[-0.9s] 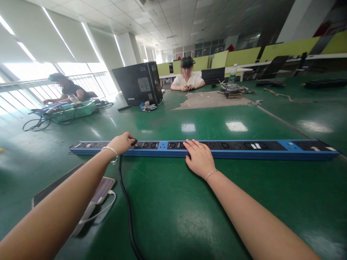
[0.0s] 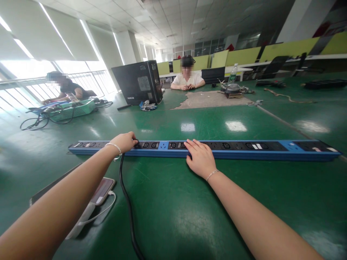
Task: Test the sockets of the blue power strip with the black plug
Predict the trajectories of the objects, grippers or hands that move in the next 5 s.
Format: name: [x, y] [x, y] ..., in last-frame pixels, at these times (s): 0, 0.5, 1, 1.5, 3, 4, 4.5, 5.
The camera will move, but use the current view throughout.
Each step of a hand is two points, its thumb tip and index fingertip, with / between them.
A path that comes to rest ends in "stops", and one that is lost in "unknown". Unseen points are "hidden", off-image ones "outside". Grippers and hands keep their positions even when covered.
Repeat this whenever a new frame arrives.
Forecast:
black plug with power cord: [135, 142] [135, 142] [135, 142] [135, 142] [163, 142] [161, 143] [164, 132] [190, 141]
left hand: [137, 141]/[134, 140] [138, 143]/[135, 142] [138, 143]/[136, 142] [137, 141]/[134, 141] [165, 141]/[162, 141] [165, 142]/[162, 142] [166, 131]/[163, 130] [193, 139]/[190, 142]

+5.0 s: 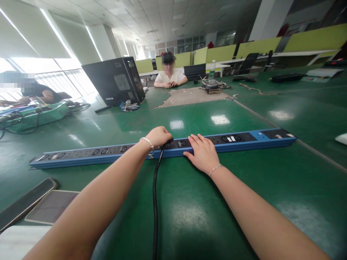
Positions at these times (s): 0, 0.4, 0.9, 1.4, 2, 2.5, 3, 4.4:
black plug with power cord: [169, 140] [171, 142] [171, 143] [176, 145] [173, 144] [173, 144] [173, 146] [224, 132]
left hand: [171, 138]/[169, 141] [173, 138]/[171, 142] [173, 138]/[171, 137] [174, 140]/[172, 139] [170, 138]/[169, 144] [166, 153]/[161, 140] stops

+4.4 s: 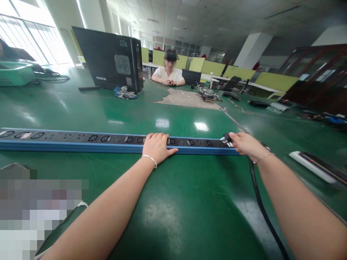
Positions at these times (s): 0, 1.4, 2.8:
black plug with power cord: [228, 138] [220, 141] [223, 144]
right hand: [229, 133]/[229, 139] [217, 138]/[221, 141] [217, 138]/[224, 146]

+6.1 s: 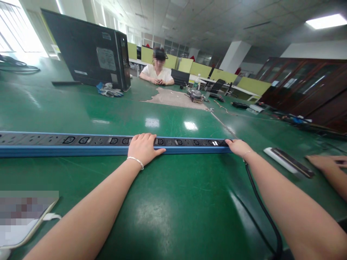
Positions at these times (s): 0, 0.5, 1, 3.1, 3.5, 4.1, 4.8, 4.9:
black plug with power cord: [228, 143] [227, 142] [242, 139] hidden [233, 142] [247, 131] [228, 140] [228, 140]
right hand: [226, 140]/[229, 146] [226, 140]/[230, 147] [240, 138]/[243, 147] unknown

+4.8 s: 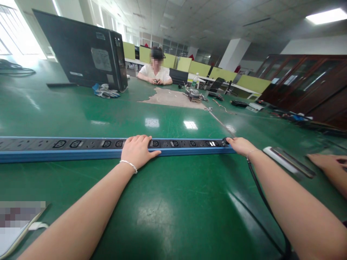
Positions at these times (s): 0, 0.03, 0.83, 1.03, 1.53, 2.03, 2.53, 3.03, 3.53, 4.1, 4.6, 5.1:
black plug with power cord: [226, 141] [226, 141] [252, 112] [271, 67] [226, 131] [223, 133] [221, 135] [219, 136] [220, 136] [219, 136] [220, 136] [233, 120]
left hand: [160, 151]/[152, 139] [160, 151]/[152, 139] [160, 151]/[152, 139] [160, 151]/[152, 139] [160, 150]/[152, 138] [159, 147]/[152, 135] [160, 146]/[152, 135] [160, 142]/[153, 132] stops
right hand: [226, 139]/[230, 147] [226, 139]/[230, 147] [250, 109]/[258, 118] [270, 62]/[288, 75] [226, 128]/[231, 138] unknown

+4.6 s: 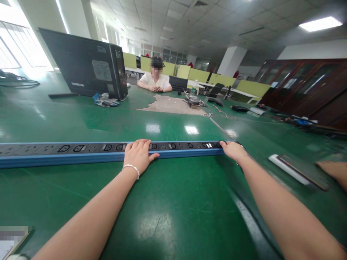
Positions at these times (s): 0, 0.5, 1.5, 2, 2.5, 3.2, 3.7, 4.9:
black plug with power cord: [222, 144] [235, 128] [201, 141] [203, 143] [200, 145] [200, 144] [200, 144] [169, 142]
right hand: [221, 141]/[223, 147] [235, 128]/[237, 137] [201, 140]/[205, 143] [201, 140]/[204, 145] [199, 143]/[203, 146] [199, 143]/[203, 146] [199, 143]/[203, 146] [169, 138]/[173, 146]

